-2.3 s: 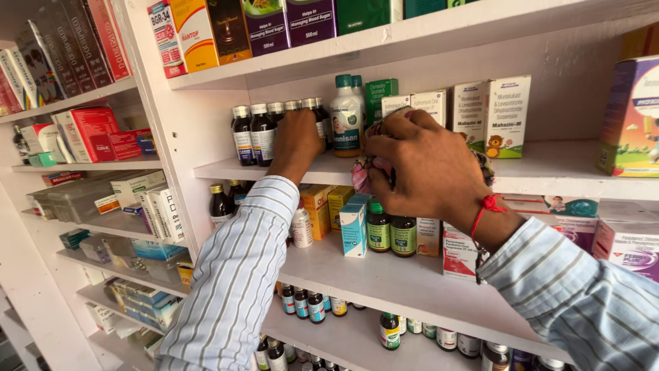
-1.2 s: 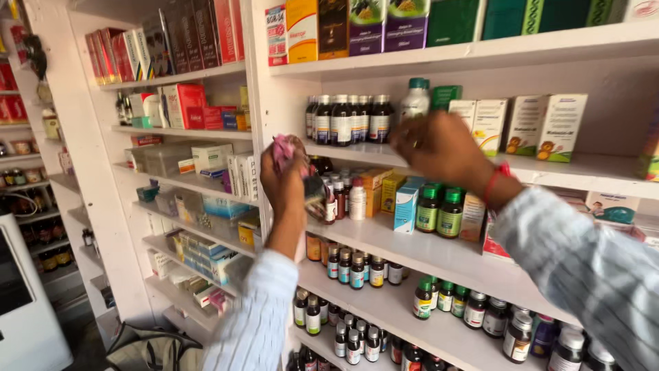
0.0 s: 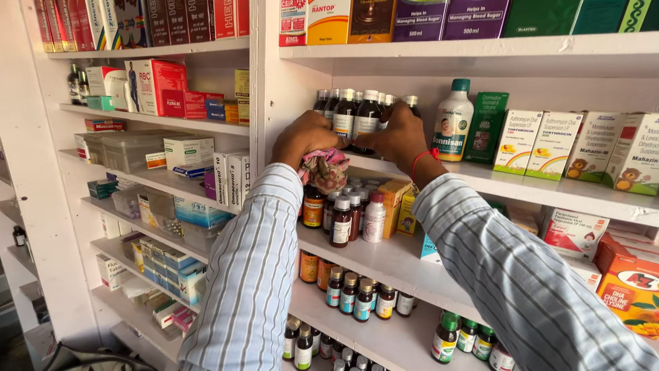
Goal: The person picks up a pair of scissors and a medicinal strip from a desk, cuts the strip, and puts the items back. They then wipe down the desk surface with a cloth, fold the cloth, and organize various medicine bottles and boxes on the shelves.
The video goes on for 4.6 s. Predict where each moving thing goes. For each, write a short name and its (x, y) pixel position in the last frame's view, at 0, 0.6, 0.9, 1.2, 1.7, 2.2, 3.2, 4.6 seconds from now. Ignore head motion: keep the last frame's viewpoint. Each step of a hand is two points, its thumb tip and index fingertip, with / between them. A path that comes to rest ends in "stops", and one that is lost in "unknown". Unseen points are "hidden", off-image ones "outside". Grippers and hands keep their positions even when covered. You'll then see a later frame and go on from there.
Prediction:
pink patterned cloth: (324, 168) (301, 119) (282, 137) (300, 231) (311, 241) (311, 251) (397, 291) (404, 266)
left hand: (343, 145)/(330, 141) (309, 111)/(291, 112) (280, 142)/(281, 138) (298, 240)/(301, 225) (312, 242)/(310, 235) (317, 255)/(310, 249) (413, 248)/(410, 239) (388, 218)/(397, 212)
right hand: (356, 145)/(387, 121) (386, 131)/(397, 118) (427, 177)/(426, 160) (386, 257)/(380, 237) (366, 265)/(351, 251) (427, 288)/(402, 271) (462, 259)/(444, 226) (449, 248)/(437, 197)

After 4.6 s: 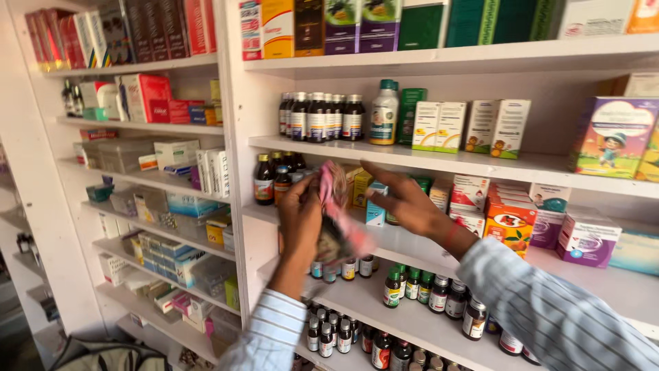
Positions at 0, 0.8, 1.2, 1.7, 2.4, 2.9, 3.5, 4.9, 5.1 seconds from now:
pink patterned cloth: (338, 216) (470, 291) (505, 297) (640, 310) (650, 315) (639, 297) (647, 296) outside outside
white bottle with red cap: hidden hidden (389, 179) (541, 137) (555, 142) (558, 130) (600, 264) (558, 161) (532, 141)
left hand: (323, 182)/(332, 178) (339, 188)/(344, 173) (387, 148)/(383, 142) (563, 106)/(553, 92) (586, 109)/(567, 99) (572, 156)/(529, 118) (564, 238)/(561, 248) (536, 173)/(560, 159) (520, 151)/(531, 141)
right hand: (370, 201)/(363, 166) (442, 254)/(416, 241) (477, 262)/(444, 241) (602, 257)/(553, 216) (602, 258)/(559, 223) (605, 261)/(610, 199) (648, 240)/(590, 236) outside/(653, 233) outside/(655, 223)

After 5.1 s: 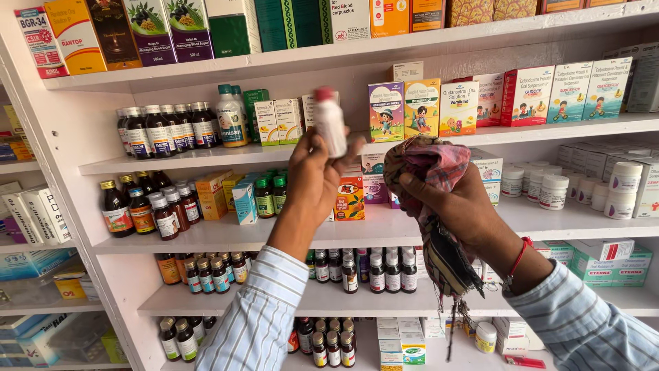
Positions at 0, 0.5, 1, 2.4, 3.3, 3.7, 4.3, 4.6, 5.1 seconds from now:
pink patterned cloth: (432, 180) (434, 184) (425, 202) (227, 211) (279, 216) (265, 212) (323, 225) (234, 229) (96, 311)
white bottle with red cap: (329, 124) (339, 115) (354, 114) (353, 123) (353, 123) (353, 123) (353, 123) (353, 123) hidden
left hand: (322, 132)/(332, 123) (347, 132)/(334, 116) (371, 130)/(346, 126) (224, 220)/(226, 207) (299, 243)/(295, 242) (293, 223)/(293, 209) (338, 255)/(329, 242) (272, 250)/(266, 234) (111, 314)/(96, 302)
right hand: (403, 179)/(399, 167) (404, 188)/(404, 171) (399, 210)/(403, 190) (285, 217)/(276, 213) (339, 207)/(329, 191) (339, 210)/(327, 189) (350, 205)/(326, 193) (358, 206)/(336, 194) (333, 223)/(315, 202)

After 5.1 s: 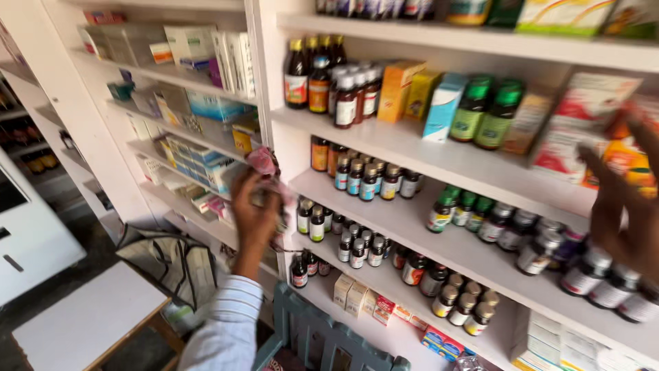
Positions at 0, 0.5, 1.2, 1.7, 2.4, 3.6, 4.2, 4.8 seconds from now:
pink patterned cloth: (268, 180) (321, 174) (410, 211) (382, 219) (429, 235) (314, 179) (319, 174) (323, 243)
small brown bottle with green cap: (442, 210) (442, 210) (440, 215) (439, 218) (454, 249) (453, 261) (454, 241) (446, 221)
left hand: (278, 187)/(268, 171) (335, 190)/(323, 176) (423, 235)/(419, 219) (379, 220)/(377, 211) (436, 222)/(434, 212) (322, 196)/(317, 187) (329, 193)/(309, 177) (330, 232)/(321, 222)
right hand: (591, 197)/(574, 153) (390, 245)/(377, 227) (434, 216)/(424, 195) (448, 217)/(437, 197) (478, 245)/(462, 231) (477, 253)/(455, 239) (476, 238)/(458, 222) (457, 215)/(446, 202)

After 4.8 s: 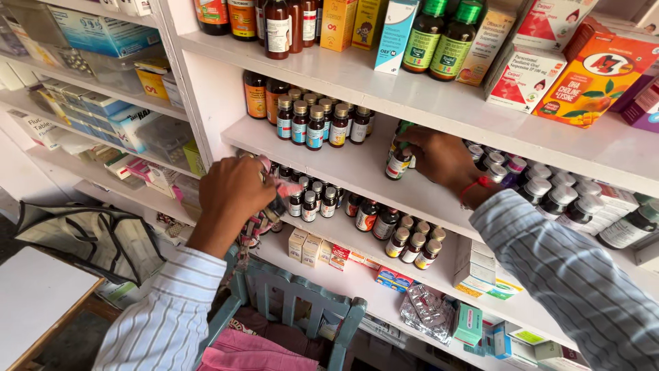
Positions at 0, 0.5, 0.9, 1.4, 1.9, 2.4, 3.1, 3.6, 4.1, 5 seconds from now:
pink patterned cloth: (270, 196) (325, 158) (384, 189) (460, 260) (457, 207) (593, 256) outside outside outside outside
left hand: (276, 182)/(265, 172) (319, 161)/(315, 155) (384, 216)/(388, 205) (450, 262)/(453, 254) (461, 239)/(459, 219) (589, 302)/(590, 280) outside outside outside outside
right hand: (411, 151)/(399, 138) (409, 151)/(404, 134) (554, 235)/(545, 218) (558, 245)/(548, 232) (597, 268)/(587, 255) outside outside outside outside outside

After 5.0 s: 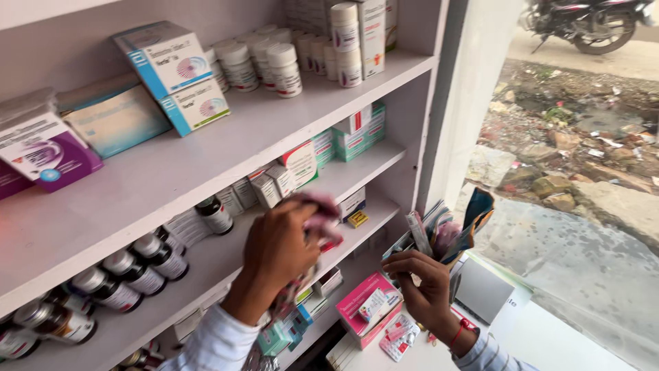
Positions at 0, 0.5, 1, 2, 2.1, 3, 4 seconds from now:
pink patterned cloth: (314, 214) (390, 155) (255, 274) (248, 272) (246, 270) (243, 283) (128, 156)
small white box with red marking: (282, 180) (282, 180) (282, 180) hidden hidden (254, 184) (275, 189)
left hand: (314, 236)/(319, 224) (390, 177)/(385, 165) (253, 273)/(224, 294) (227, 281)/(219, 280) (224, 286)/(215, 282) (209, 281)/(201, 285) (244, 239)/(244, 227)
right hand: (402, 271)/(386, 270) (408, 248)/(396, 246) (288, 200)/(288, 171) (265, 217)/(251, 202) (258, 219)/(249, 203) (233, 223)/(233, 201) (287, 202)/(288, 185)

